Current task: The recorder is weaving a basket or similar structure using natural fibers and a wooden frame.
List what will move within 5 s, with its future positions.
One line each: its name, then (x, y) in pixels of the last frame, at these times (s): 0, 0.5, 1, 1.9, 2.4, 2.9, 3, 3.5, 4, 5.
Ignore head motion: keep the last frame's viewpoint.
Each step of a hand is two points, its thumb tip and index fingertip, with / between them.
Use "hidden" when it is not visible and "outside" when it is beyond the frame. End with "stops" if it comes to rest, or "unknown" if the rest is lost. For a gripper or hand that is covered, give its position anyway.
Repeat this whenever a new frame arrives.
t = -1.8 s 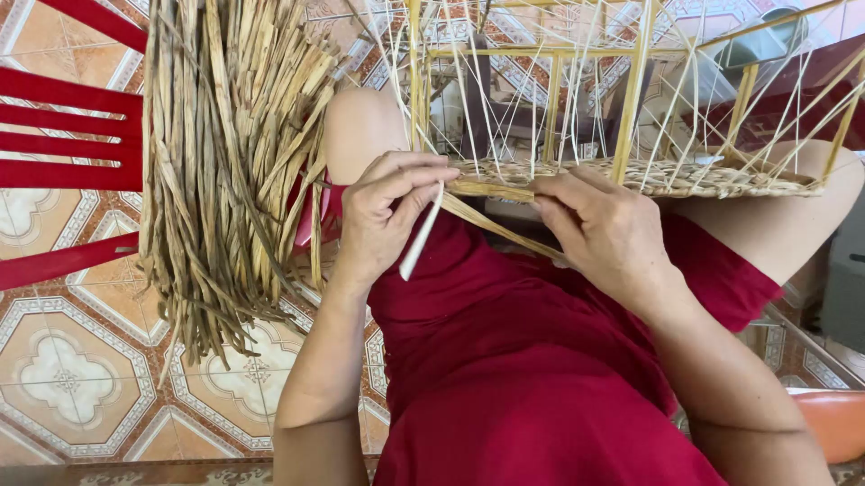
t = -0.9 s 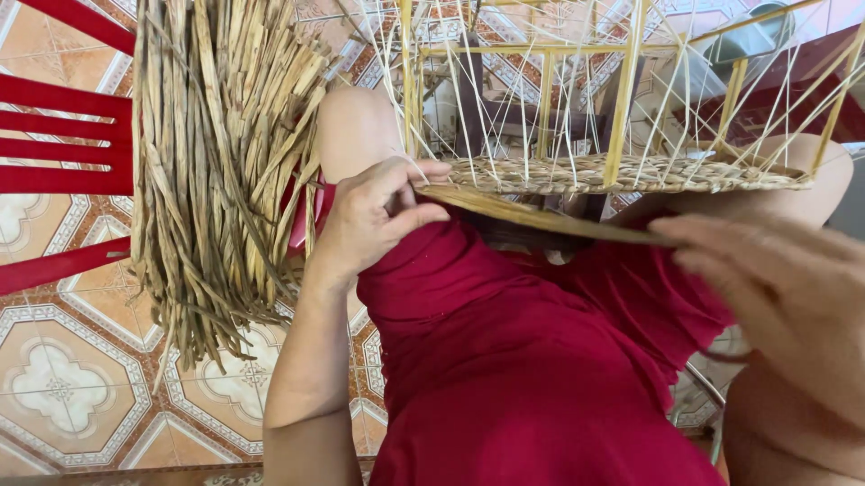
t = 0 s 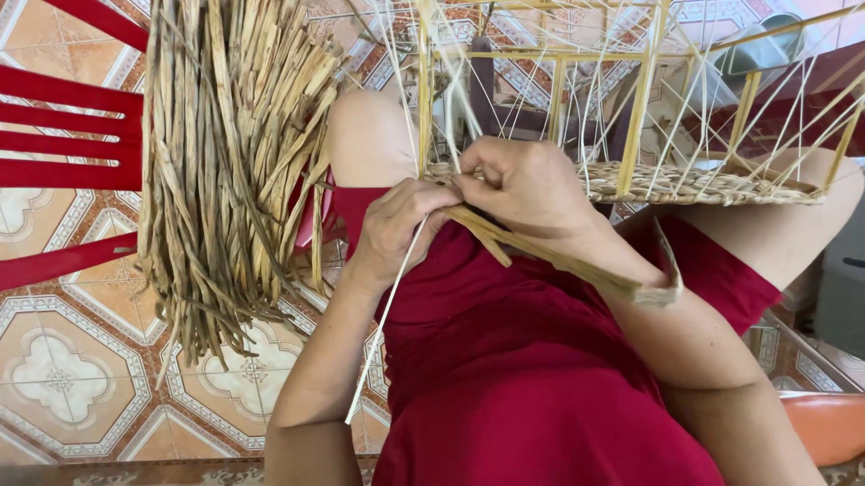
yellow basket frame with woven base: (632, 105) (626, 106) (621, 99) (621, 106) (616, 106) (614, 107) (615, 110) (605, 113) (562, 76) (598, 116)
short dried fiber strand: (484, 238) (486, 216) (486, 213) (485, 181) (509, 183) (503, 184) (509, 184) (513, 184) (512, 178) (524, 188)
long dried fiber strand: (568, 263) (623, 174) (551, 205) (705, 286) (691, 278) (686, 275) (687, 278) (562, 275) (552, 272) (589, 282)
left hand: (454, 208)/(450, 195) (464, 182)/(462, 170) (463, 178)/(468, 174) (475, 189)/(471, 172) (486, 183)/(492, 174) (491, 211)/(485, 184) (490, 184)/(492, 168) (493, 174)/(495, 159) (491, 169)/(490, 151) (497, 179)/(495, 164)
right hand: (462, 176)/(469, 174) (559, 232)/(537, 228) (574, 214)/(597, 208) (530, 194)/(513, 172) (520, 203)/(522, 167) (524, 190)/(538, 184) (530, 191)/(541, 182) (627, 307)/(619, 302) outside (813, 455)/(814, 448)

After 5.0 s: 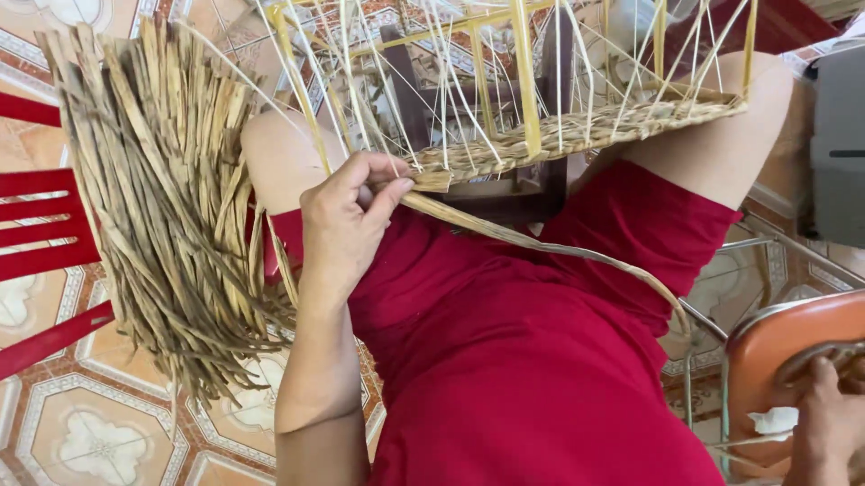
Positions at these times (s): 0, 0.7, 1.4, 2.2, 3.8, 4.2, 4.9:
yellow basket frame with woven base: (520, 78) (507, 87) (511, 84) (510, 87) (463, 87) stops
long dried fiber strand: (554, 248) (541, 250) (563, 243) (560, 249) (525, 253) stops
metal scissors: (818, 362) (573, 290) (490, 258) (470, 251) hidden hidden hidden
long golden fiber strand: hidden hidden hidden hidden hidden (95, 183) (577, 283)
left hand: (401, 179)/(395, 165) (408, 177)/(400, 172) (410, 176)/(401, 171) (414, 178)/(405, 176) (184, 209)/(162, 212) (164, 238)/(167, 234) (363, 273)/(350, 257)
right hand: (824, 369)/(825, 362) (559, 327)/(560, 270) (472, 281)/(479, 240) (460, 274)/(455, 254) unknown

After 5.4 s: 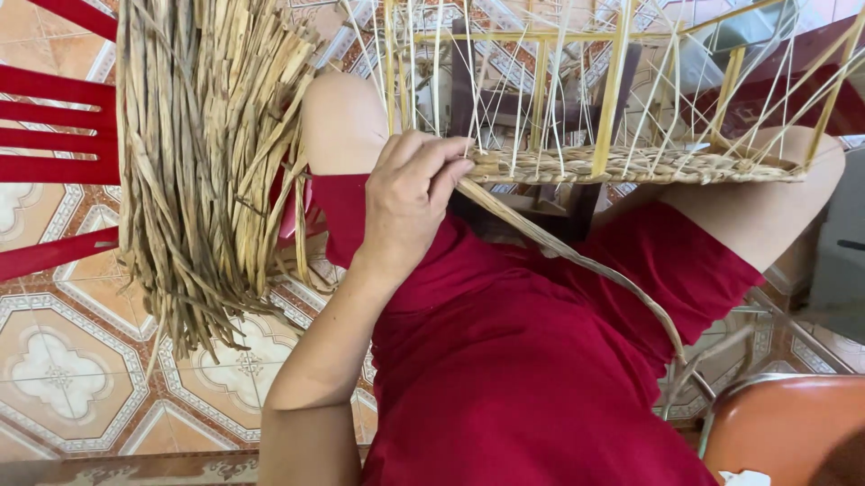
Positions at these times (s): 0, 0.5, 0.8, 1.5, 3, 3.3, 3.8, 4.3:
long dried fiber strand: (592, 265) (592, 265) (558, 248) (495, 218) (676, 160) (576, 188) (583, 183) (584, 194)
long golden fiber strand: (632, 275) (639, 239) (631, 228) (621, 228) (571, 258) (576, 271) stops
left hand: (470, 162)/(466, 147) (459, 200)/(451, 193) (462, 203)/(452, 197) (462, 161)/(448, 156) (486, 166)/(485, 157) (499, 173)/(511, 167) (485, 193)/(477, 161) (484, 172)/(482, 168)
right hand: (775, 258)/(774, 217) (495, 186)/(505, 179) (470, 191)/(478, 150) (503, 228)/(518, 210) (557, 185)/(566, 144) (562, 191)/(588, 181) (556, 190)/(576, 167) (566, 197)/(586, 193)

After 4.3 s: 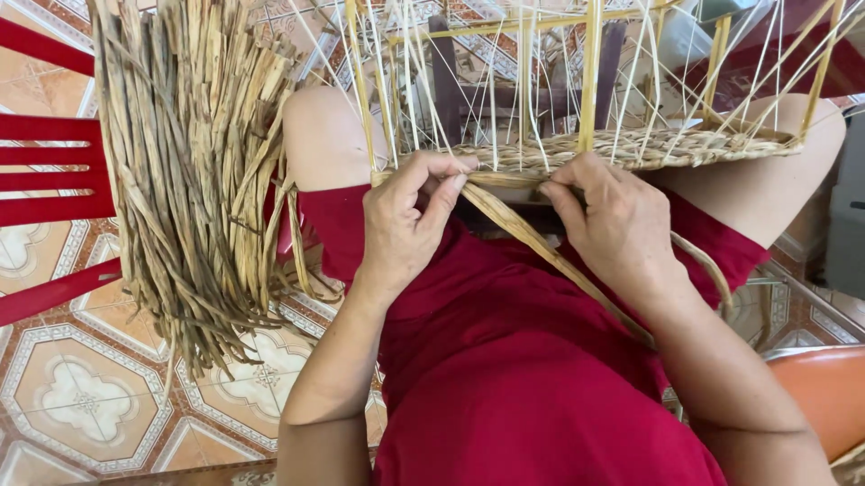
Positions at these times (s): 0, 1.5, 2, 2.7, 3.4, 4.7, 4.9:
long dried fiber strand: (568, 182) (690, 199) (684, 191) (549, 223) (588, 272) (686, 171) (705, 111)
long golden fiber strand: (557, 262) (626, 144) (629, 96) (669, 188) (618, 196) (525, 189) (579, 212)
left hand: (460, 173)/(457, 169) (469, 166)/(464, 157) (468, 171)/(464, 162) (476, 155)/(478, 148) (497, 194)/(482, 159) (508, 156)/(503, 152) (510, 164)/(506, 160)
right hand: (548, 188)/(567, 181) (515, 168)/(509, 155) (492, 156)/(484, 157) (535, 161)/(536, 133) (550, 177)/(575, 171) (572, 180)/(557, 174) (611, 163)/(618, 111)

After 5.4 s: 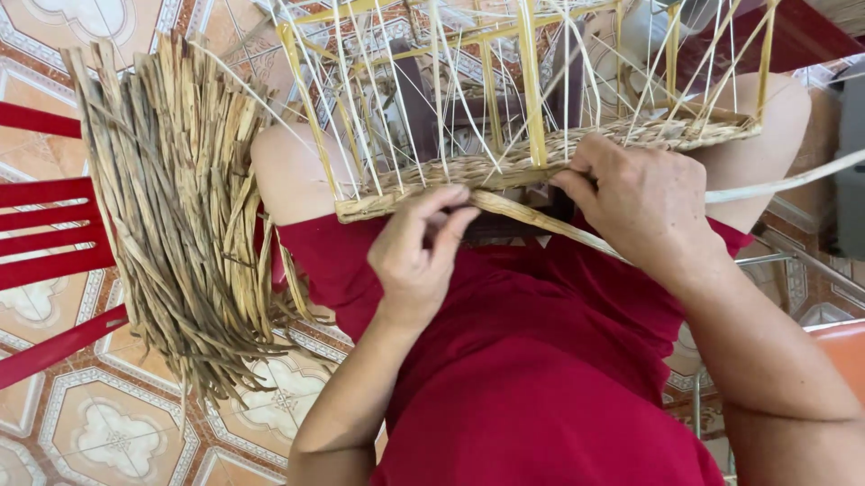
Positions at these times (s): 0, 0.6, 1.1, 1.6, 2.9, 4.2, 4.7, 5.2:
yellow basket frame with woven base: (530, 89) (532, 94) (533, 92) (528, 93) (528, 92) (516, 79) (511, 74) (505, 75)
long dried fiber strand: (730, 193) (748, 180) (696, 258) (597, 234) (651, 94) (533, 54) (525, 65) (706, 186)
long golden fiber strand: (561, 229) (625, 195) (582, 82) (685, 137) (573, 177) (573, 187) (551, 187) (563, 195)
left hand: (465, 199)/(450, 185) (511, 211)/(508, 181) (488, 175)/(484, 169) (501, 171)/(505, 172) (524, 166)/(509, 170) (517, 152)/(516, 152) (507, 185)/(507, 134) (497, 175)/(503, 151)
right hand: (558, 176)/(590, 174) (566, 183)/(570, 171) (533, 153)/(524, 148) (564, 175)/(578, 145) (582, 181)/(592, 157) (555, 96)/(541, 82) (564, 110)/(547, 76) (644, 202)/(652, 209)

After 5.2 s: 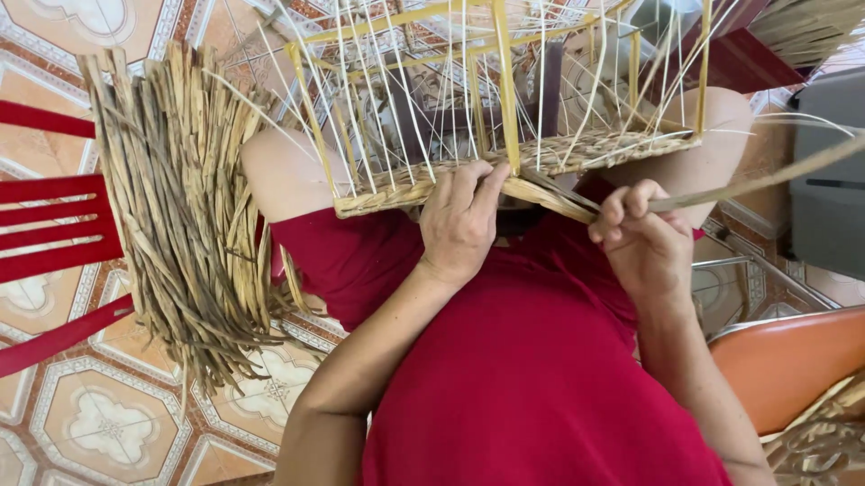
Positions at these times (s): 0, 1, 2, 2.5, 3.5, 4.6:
long dried fiber strand: (689, 200) (658, 183) (645, 179) (729, 274) (740, 238) (715, 91)
long golden fiber strand: (557, 203) (570, 223) (575, 222) (792, 217) (571, 204) (549, 200)
left hand: (494, 184)/(499, 163) (410, 194)/(428, 177) (505, 207)/(526, 169) (522, 177)/(526, 165) (540, 177)/(555, 162) (528, 178)/(522, 171)
right hand: (631, 213)/(638, 220) (689, 177)/(683, 166) (596, 246)/(595, 224) (533, 188)/(549, 165) (579, 196)/(592, 171) (573, 181)/(569, 164)

